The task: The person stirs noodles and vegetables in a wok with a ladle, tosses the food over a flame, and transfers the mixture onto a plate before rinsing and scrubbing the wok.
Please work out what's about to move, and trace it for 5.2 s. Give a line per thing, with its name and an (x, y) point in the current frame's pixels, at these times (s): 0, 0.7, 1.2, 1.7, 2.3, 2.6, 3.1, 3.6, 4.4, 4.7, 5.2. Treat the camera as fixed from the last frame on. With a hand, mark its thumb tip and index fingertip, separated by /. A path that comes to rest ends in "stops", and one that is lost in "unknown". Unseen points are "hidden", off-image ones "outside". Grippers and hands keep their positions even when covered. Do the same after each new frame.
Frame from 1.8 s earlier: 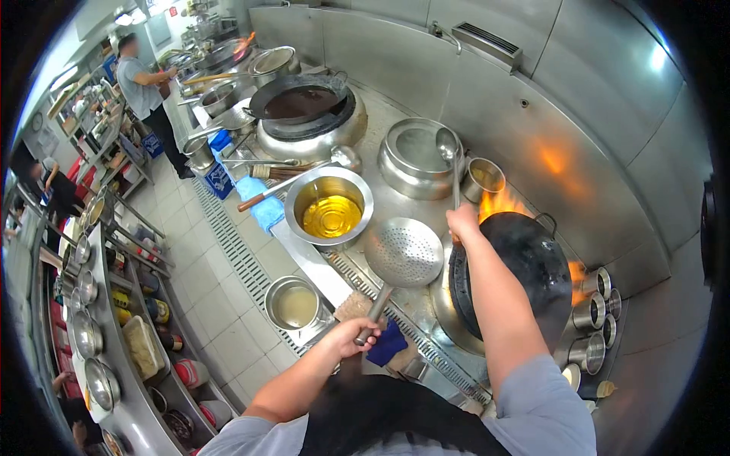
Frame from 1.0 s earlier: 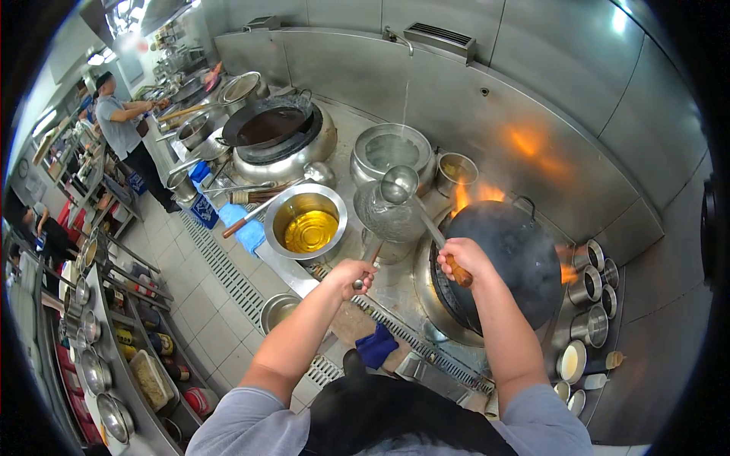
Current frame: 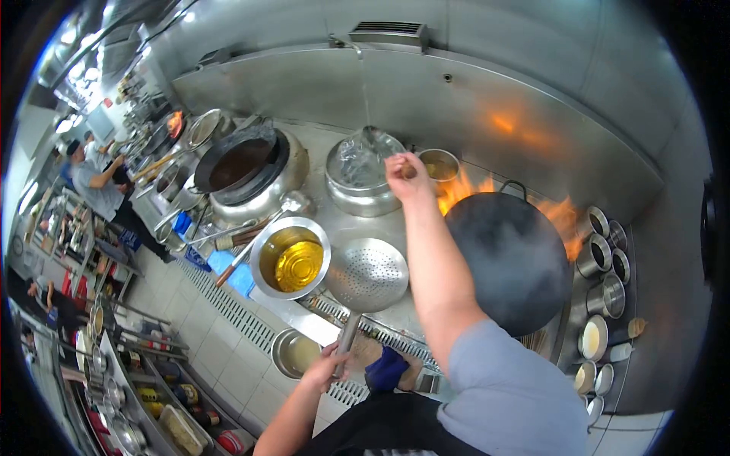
steel ladle with wooden grip: (386, 154) (381, 188) (421, 136) (388, 183) (460, 219) (528, 263) (596, 255) (494, 222) (377, 190) (438, 213) (553, 305)
black wok with loop handles: (505, 262) (505, 262) (505, 262) (505, 262) (505, 262) (505, 262) (503, 269) (490, 274) stops
left hand: (348, 355)/(346, 348) (330, 376)/(328, 367) (319, 379)/(317, 371) (318, 380)/(318, 372) (382, 368)/(382, 356) (497, 355)/(498, 339) (505, 345)/(494, 342) (377, 395)/(370, 397) (297, 434)/(293, 436) (295, 419)/(292, 419) (322, 449)/(317, 452)
right hand: (398, 154)/(400, 158) (388, 206)/(387, 209) (421, 149)/(418, 153) (394, 208)/(394, 212) (481, 239)/(481, 242) (555, 288)/(546, 284) (594, 319)/(599, 288) (501, 264)/(503, 268) (399, 192)/(388, 198) (478, 238)/(455, 239) (550, 355)/(549, 349)

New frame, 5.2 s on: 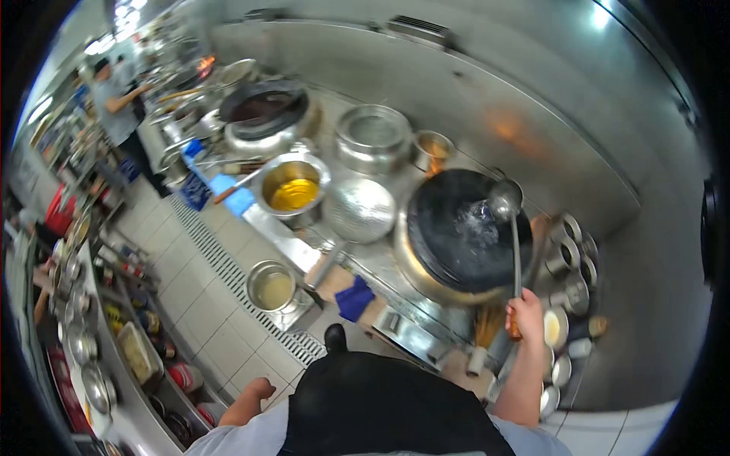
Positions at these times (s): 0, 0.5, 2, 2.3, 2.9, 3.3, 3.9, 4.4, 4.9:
steel ladle with wooden grip: (516, 253) (518, 332) hidden hidden hidden hidden hidden hidden hidden
left hand: (273, 388)/(267, 391) (294, 385)/(286, 384) outside outside outside outside outside (235, 432)/(242, 434) (243, 421)/(251, 423)
right hand: (511, 301)/(510, 295) (499, 383)/(513, 370) (370, 393)/(367, 381) (362, 377)/(359, 368) (333, 349)/(331, 342) (233, 349)/(236, 339) unknown

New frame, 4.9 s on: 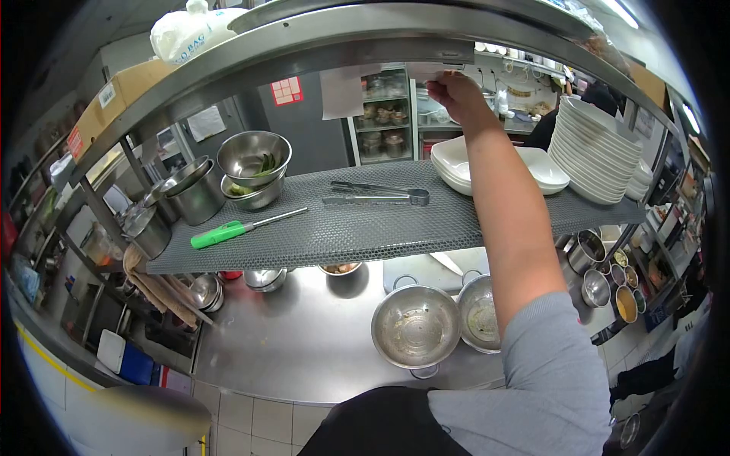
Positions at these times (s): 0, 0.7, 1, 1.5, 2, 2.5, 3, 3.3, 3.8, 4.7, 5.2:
left hand: (303, 442)/(300, 440) outside outside outside outside outside outside unknown
right hand: (437, 76)/(434, 72) (467, 78)/(456, 71) (357, 90)/(350, 71) (130, 355)/(124, 333) (107, 400)/(105, 403) outside unknown

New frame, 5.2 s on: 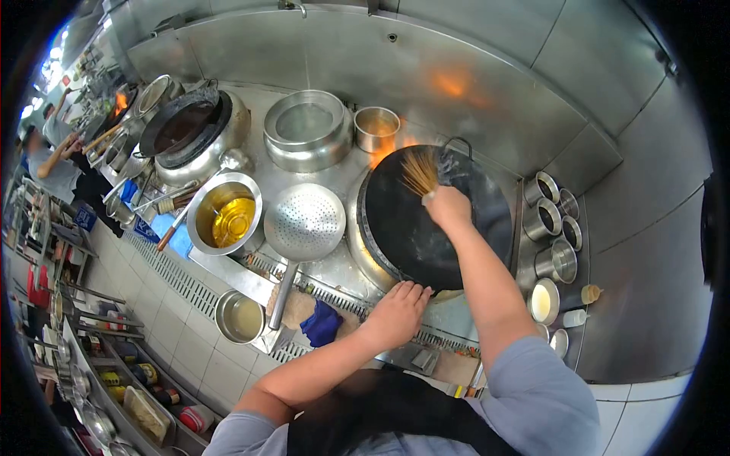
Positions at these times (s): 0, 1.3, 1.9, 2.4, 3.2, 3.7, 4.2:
bamboo wok brush: (423, 179) (413, 201) (433, 193) (420, 225) (451, 206) (435, 216) (428, 179)
right hand: (430, 199)/(435, 201) (422, 221)/(425, 215) (447, 214)/(447, 215) (440, 245)/(442, 243) (472, 224)/(472, 221) (440, 238)/(442, 239) (432, 200)/(434, 202)

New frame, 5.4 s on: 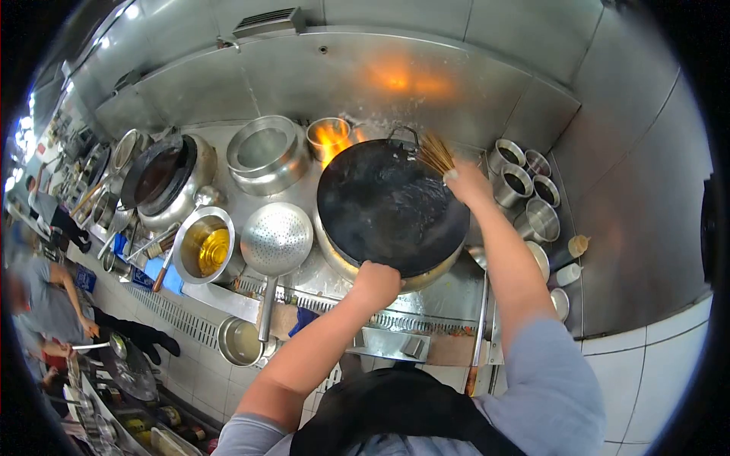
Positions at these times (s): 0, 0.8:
black wok with loop handles: (392, 209) (391, 240)
bamboo wok brush: (439, 160) (490, 299)
left hand: (400, 281)/(389, 281) (395, 321)/(372, 322)
right hand: (453, 179)/(459, 163) (515, 359)/(524, 309)

